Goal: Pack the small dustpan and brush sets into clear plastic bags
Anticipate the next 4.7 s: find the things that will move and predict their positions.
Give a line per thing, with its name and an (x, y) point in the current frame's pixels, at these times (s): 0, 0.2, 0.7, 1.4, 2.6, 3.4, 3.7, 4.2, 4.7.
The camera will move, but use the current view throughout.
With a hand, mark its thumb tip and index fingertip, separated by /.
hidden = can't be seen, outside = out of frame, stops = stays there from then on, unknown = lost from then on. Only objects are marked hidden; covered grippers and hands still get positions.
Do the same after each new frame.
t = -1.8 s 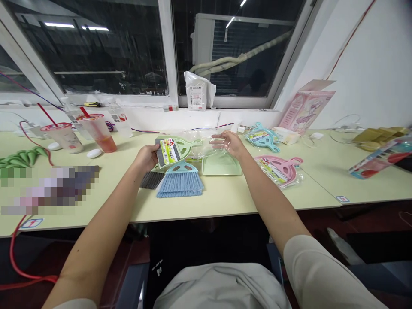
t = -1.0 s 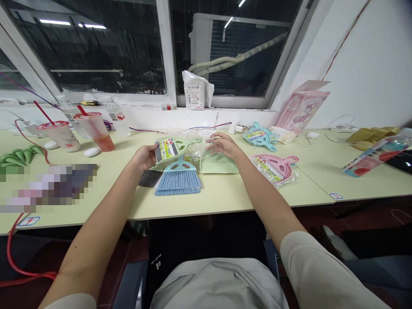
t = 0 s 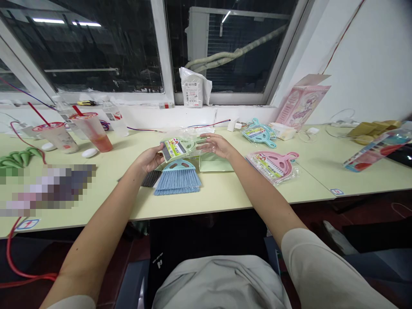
green dustpan and brush set with label: (178, 148) (180, 149) (180, 147) (181, 146) (196, 148) (196, 167) (198, 164) (195, 163) (192, 166)
clear plastic bag: (196, 142) (195, 144) (194, 143) (193, 145) (195, 148) (192, 169) (196, 165) (195, 164) (191, 166)
right hand: (205, 142)/(202, 137) (205, 141)/(204, 137) (205, 138)/(206, 137) (207, 133)/(208, 137) (220, 150)/(217, 140) (200, 153)/(197, 148) (206, 152)/(206, 145) (207, 147)/(211, 147) (200, 154)/(206, 148)

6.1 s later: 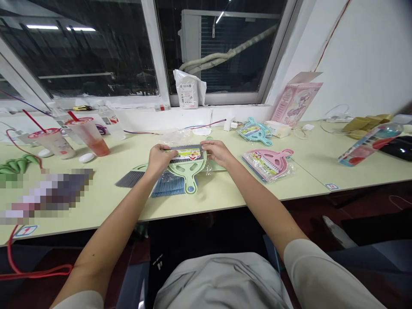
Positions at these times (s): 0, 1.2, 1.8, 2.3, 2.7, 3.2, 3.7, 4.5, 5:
green dustpan and brush set with label: (187, 164) (186, 160) (189, 160) (192, 157) (196, 152) (201, 142) (248, 131) (237, 141) (246, 147)
clear plastic bag: (187, 164) (186, 159) (188, 160) (190, 156) (192, 152) (197, 144) (247, 131) (237, 141) (246, 147)
left hand: (179, 153)/(169, 149) (177, 151)/(168, 147) (171, 148)/(167, 146) (172, 145)/(171, 142) (173, 145)/(167, 146) (182, 150)/(176, 149) (173, 149)/(173, 144) (169, 150)/(171, 146) (168, 150)/(170, 146)
right hand: (202, 148)/(201, 144) (202, 143)/(202, 145) (200, 149)/(202, 147) (202, 147)/(205, 143) (205, 140)/(205, 143) (213, 154)/(218, 148) (254, 137)/(253, 135) (248, 142)/(244, 140) (249, 146)/(244, 141)

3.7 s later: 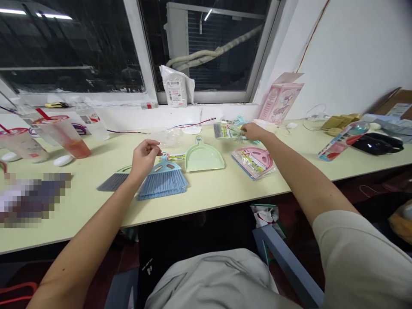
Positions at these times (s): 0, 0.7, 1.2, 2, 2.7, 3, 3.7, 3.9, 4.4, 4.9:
green dustpan and brush set with label: (229, 130) (223, 141) (233, 146) stops
clear plastic bag: (228, 131) (223, 141) (233, 146) stops
green dustpan: (204, 158) (204, 158) (204, 158) (204, 158) (203, 158) (204, 153) (202, 149) (202, 147) (195, 158) (194, 159)
green brush with grey bristles: (116, 179) (116, 179) (116, 179) (116, 179) (131, 176) (131, 177) (125, 175) (123, 167) (192, 155) (192, 157)
left hand: (160, 149)/(160, 145) (156, 150)/(158, 147) (155, 150)/(157, 147) (165, 162)/(165, 160) (134, 166)/(134, 165) (138, 167)/(135, 166) (130, 167)/(134, 162) (124, 156)/(124, 150) (192, 140)/(194, 128) (189, 143)/(182, 133)
right hand: (243, 136)/(241, 134) (237, 141)/(233, 138) (238, 144)/(234, 140) (210, 138)/(207, 136) (211, 147)/(210, 148) (217, 140)/(213, 141) (211, 139)/(211, 141) (211, 137)/(210, 138) (199, 136)/(199, 148) (194, 145)/(194, 150)

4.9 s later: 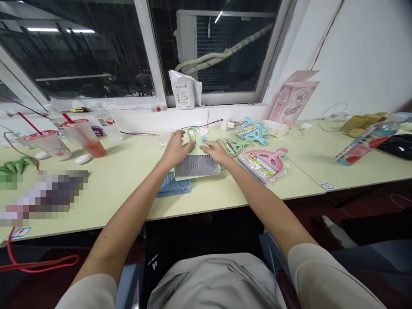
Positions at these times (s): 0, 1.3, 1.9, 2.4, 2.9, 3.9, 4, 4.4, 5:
green dustpan: (198, 160) (206, 152) (206, 152) (206, 153) (204, 153) (202, 154) (203, 152) stops
green brush with grey bristles: (196, 158) (204, 153) (204, 152) (204, 153) (204, 153) (202, 154) (203, 152) stops
yellow-green label card: (178, 159) (178, 159) (178, 159) (172, 157) (198, 146) (202, 159) (203, 157) stops
left hand: (195, 144)/(188, 135) (164, 147)/(165, 146) (168, 160)/(166, 160) (159, 153)/(157, 152) (180, 139)/(178, 141) (181, 144)/(177, 144) (164, 138)/(165, 139) (151, 140)/(152, 141) (149, 136)/(150, 140)
right hand: (199, 147)/(199, 151) (209, 142)/(210, 143) stops

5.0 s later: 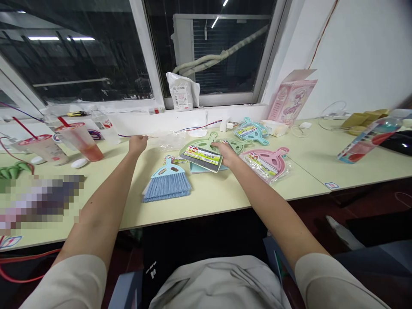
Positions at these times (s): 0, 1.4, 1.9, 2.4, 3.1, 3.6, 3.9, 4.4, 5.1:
green dustpan: (203, 152) (178, 144) (152, 139) (149, 140) (164, 149) (174, 153) (176, 153) (182, 155) (183, 153)
green brush with grey bristles: (203, 151) (177, 144) (151, 139) (148, 140) (163, 149) (172, 153) (174, 153) (181, 155) (181, 153)
yellow-green label card: (203, 154) (175, 145) (147, 141) (143, 142) (159, 150) (169, 155) (171, 154) (177, 155) (177, 155)
clear plastic bag: (171, 141) (171, 141) (171, 141) (172, 147) (199, 142) (196, 152) (195, 152) (189, 154) (188, 154)
left hand: (147, 138)/(148, 142) (163, 145)/(167, 145) (136, 146)/(138, 141) (134, 147)/(135, 141) (148, 149)/(152, 147) (158, 153)/(163, 151) (159, 153)/(164, 150) (166, 154)/(170, 152) (166, 152)/(173, 148)
right hand: (210, 144)/(210, 144) (188, 140)/(187, 137) (188, 137)/(190, 132) (179, 138)/(181, 135) (219, 134)/(222, 133) (215, 140)/(218, 140) (210, 145)/(212, 143) (205, 149)/(203, 144) (204, 148)/(203, 144)

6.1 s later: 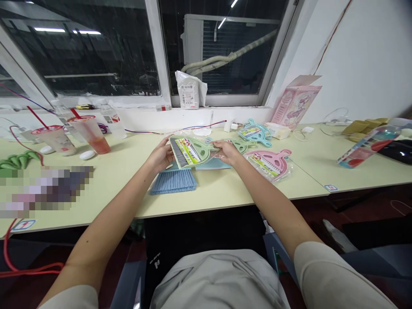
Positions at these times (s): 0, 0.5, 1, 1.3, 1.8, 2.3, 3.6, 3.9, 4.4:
green dustpan: (191, 150) (193, 154) (194, 157) (194, 158) (195, 156) (199, 149) (199, 145) (195, 143) (191, 151)
green brush with grey bristles: (190, 150) (192, 154) (193, 157) (193, 158) (194, 156) (197, 149) (198, 145) (194, 143) (191, 151)
yellow-green label card: (188, 151) (191, 156) (193, 159) (193, 159) (194, 158) (196, 150) (193, 145) (190, 142) (191, 146)
left hand: (178, 146)/(177, 136) (169, 136)/(172, 136) (173, 144)/(171, 141) (172, 144)/(172, 141) (175, 153)/(174, 152) (183, 160)/(188, 153) (179, 148)/(175, 141) (178, 142)/(174, 140) (177, 150)/(174, 141)
right hand: (213, 144)/(212, 142) (213, 145)/(212, 143) (213, 145)/(211, 144) (213, 145)/(211, 144) (214, 145)/(212, 143) (217, 143)/(215, 141) (219, 143)/(219, 140) (212, 147)/(215, 142) (223, 133)/(226, 139)

